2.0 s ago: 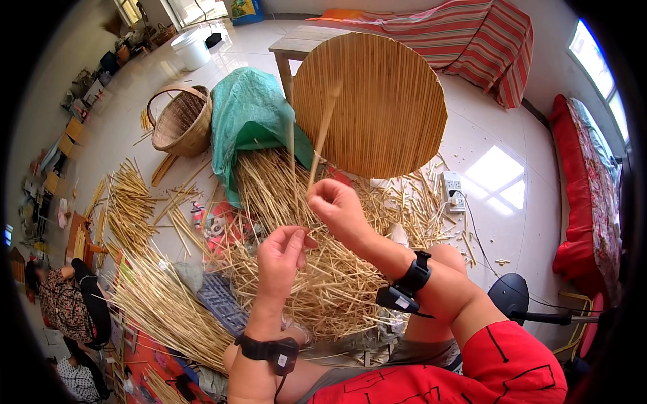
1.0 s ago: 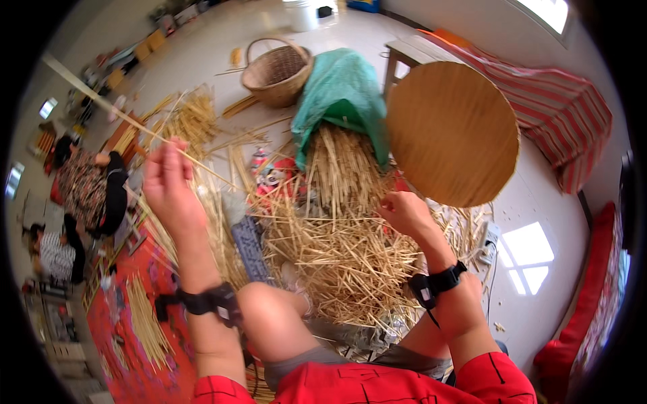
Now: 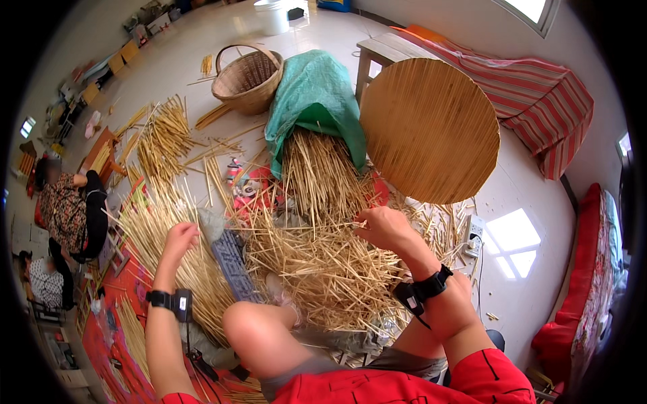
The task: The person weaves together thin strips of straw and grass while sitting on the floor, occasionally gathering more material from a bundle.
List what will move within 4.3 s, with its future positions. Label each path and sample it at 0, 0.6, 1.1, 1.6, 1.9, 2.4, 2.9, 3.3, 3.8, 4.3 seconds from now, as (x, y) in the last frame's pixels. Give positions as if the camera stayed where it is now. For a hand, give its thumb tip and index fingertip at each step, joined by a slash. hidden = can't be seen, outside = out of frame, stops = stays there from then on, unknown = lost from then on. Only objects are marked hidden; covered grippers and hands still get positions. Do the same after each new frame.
small bunch of long straw stalks: hidden hidden hidden hidden (288, 168) (283, 168) (280, 196) (303, 165) (372, 124) (391, 121)
left hand: (194, 226)/(197, 227) (295, 197)/(294, 197) (291, 196)/(286, 196) (302, 195)/(296, 197) (291, 182)/(291, 188) (283, 183)/(287, 187) (272, 228)/(275, 230) (291, 260)/(300, 259) (346, 214)/(360, 214) (327, 211)/(338, 215)
right hand: (357, 232)/(366, 224) (363, 227)/(374, 221) (364, 231)/(372, 225) (361, 234)/(366, 226) (360, 236)/(365, 228) (356, 230)/(365, 229) (349, 229)/(355, 226) (331, 235)/(331, 228) (353, 206)/(347, 214) (364, 175)/(361, 180)

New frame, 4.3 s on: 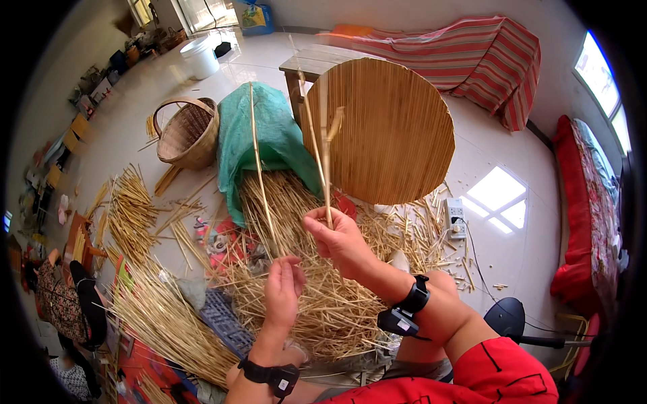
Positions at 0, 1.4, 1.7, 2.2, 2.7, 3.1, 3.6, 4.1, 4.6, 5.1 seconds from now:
small bunch of long straw stalks: (322, 151) (339, 136) (336, 132) (334, 130) (320, 133) (309, 142) (312, 146) (287, 149) (282, 153) (255, 163)
slender straw stalk: (261, 182) (310, 188) (316, 191) (317, 193) (312, 194) (305, 201) (300, 204) (288, 203) (287, 205) (235, 212)
left hand: (286, 263)/(299, 262) (306, 272)/(312, 276) (311, 272)/(315, 278) (313, 273)/(319, 280) (310, 271)/(310, 272) (302, 268)/(306, 269) (298, 266)/(306, 268) (291, 261)/(297, 266) (294, 262)/(298, 264) (277, 258)/(282, 257)
right hand: (309, 220)/(309, 223) (316, 226)/(312, 226) (319, 226)/(317, 225) (322, 227)/(319, 225) (309, 233)/(310, 231) (304, 240)/(307, 240) (304, 239)/(303, 237) (295, 257)/(298, 258) (297, 255)/(296, 253) (290, 272)/(296, 268)

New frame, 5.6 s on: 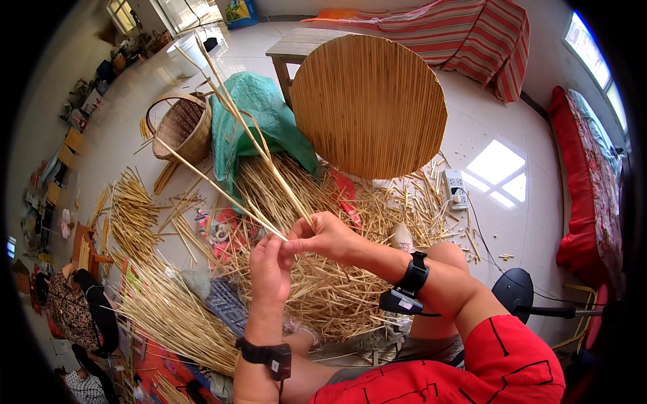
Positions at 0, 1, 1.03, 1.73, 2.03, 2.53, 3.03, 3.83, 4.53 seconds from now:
small bunch of long straw stalks: (253, 141) (287, 123) (282, 126) (287, 122) (294, 121) (296, 126) (290, 131) (305, 124) (296, 122)
slender straw stalk: (224, 193) (237, 156) (234, 162) (286, 190) (298, 189) (299, 194) stops
left hand: (275, 236)/(280, 238) (305, 270)/(304, 264) (299, 256)/(297, 247) (305, 239)/(312, 242) (307, 240)/(312, 242) (308, 242)/(308, 246) (311, 243)/(310, 249) (312, 243)/(312, 247) (313, 244)/(316, 248)
right hand: (288, 246)/(289, 248) (295, 225)/(298, 226) (295, 228)/(298, 228) (300, 213)/(297, 211) (306, 216)/(306, 218) stops

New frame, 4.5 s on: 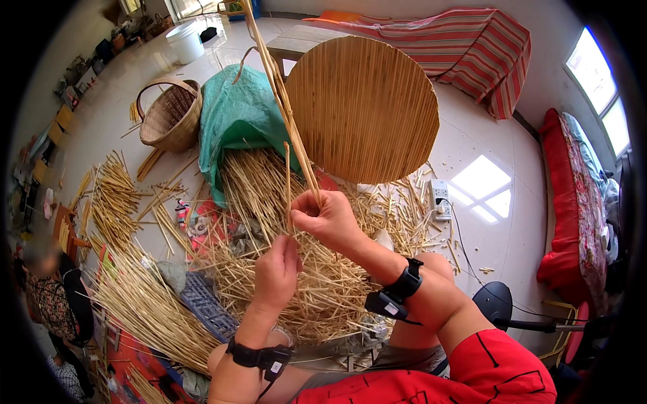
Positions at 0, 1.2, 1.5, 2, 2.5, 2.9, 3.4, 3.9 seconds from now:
small bunch of long straw stalks: (288, 116) (280, 125) (289, 120) (281, 120) (285, 120) (283, 122) (259, 151) (245, 144)
slender straw stalk: (288, 192) (283, 197) (286, 191) (280, 191) (283, 191) (280, 191) (205, 187) (206, 190)
left hand: (295, 243)/(297, 248) (290, 240)/(297, 246) (292, 238)/(290, 243) (291, 236)/(292, 242) (291, 237)/(293, 238) (288, 238)/(295, 239) (221, 222)/(232, 223) (227, 219)/(233, 223)
right hand: (294, 214)/(293, 213) (290, 230)/(288, 227) (292, 226)/(290, 221) (290, 226)/(289, 223) (290, 225)/(289, 223) (290, 226)/(289, 223) (297, 243)/(294, 238) (289, 236)/(289, 242)

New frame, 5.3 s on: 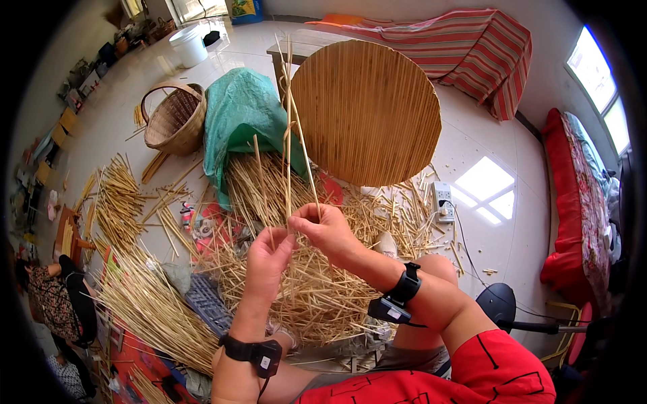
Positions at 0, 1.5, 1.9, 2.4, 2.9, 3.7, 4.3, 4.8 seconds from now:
small bunch of long straw stalks: (301, 139) (318, 134) (292, 141) (292, 141) (298, 137) (299, 140) (299, 137) (292, 136)
slender straw stalk: (264, 192) (272, 194) (258, 194) (261, 193) (255, 192) (253, 192) (257, 192) (225, 198)
long straw stalk: (288, 162) (297, 159) (285, 153) (286, 153) (282, 152) (295, 147) (283, 151) (252, 162)
left hand: (288, 234)/(291, 236) (298, 241)/(297, 243) (288, 237)/(288, 240) (292, 239)/(292, 241) (292, 238)/(295, 239) (287, 237)/(293, 240) (286, 235)/(295, 239) (260, 228)/(268, 228)
right hand: (290, 221)/(291, 225) (303, 218)/(301, 220) (294, 233)/(291, 233) (295, 233)/(294, 235) (297, 231)/(296, 233) (294, 230)/(296, 232) (296, 230)/(296, 232) (297, 235)/(295, 233)

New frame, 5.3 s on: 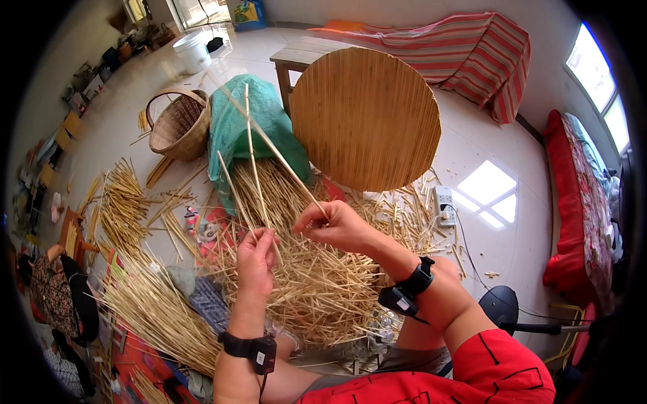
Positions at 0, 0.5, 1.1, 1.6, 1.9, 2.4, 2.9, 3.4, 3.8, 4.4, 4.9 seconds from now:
small bunch of long straw stalks: (275, 151) (298, 144) (300, 138) (285, 137) (289, 137) (282, 140) (285, 138) (290, 139) (287, 140) (302, 139) (296, 139)
slender straw stalk: (238, 199) (246, 198) (239, 198) (250, 199) stops
long straw stalk: (254, 170) (283, 166) (275, 171) (292, 171) (293, 171) (297, 171) (297, 170) (295, 171) (303, 171) (290, 174) (279, 171)
left hand: (268, 231)/(270, 232) (277, 233)/(284, 230) (281, 237)/(280, 238) (292, 239)/(289, 243) (294, 238)/(290, 242) (294, 240)/(290, 246) (297, 239)/(292, 246) (294, 239)/(289, 245) (296, 242)/(289, 247) (295, 243)/(293, 246) (289, 238)/(291, 241)
right hand: (305, 236)/(297, 230) (294, 226)/(292, 228) (291, 224)/(290, 223) (295, 229)/(295, 228) (297, 229)/(295, 227) (298, 231)/(297, 229) (300, 231)/(298, 230) (297, 229)/(295, 228) (298, 232)/(297, 232) (300, 227)/(300, 230) (291, 230)/(292, 229)

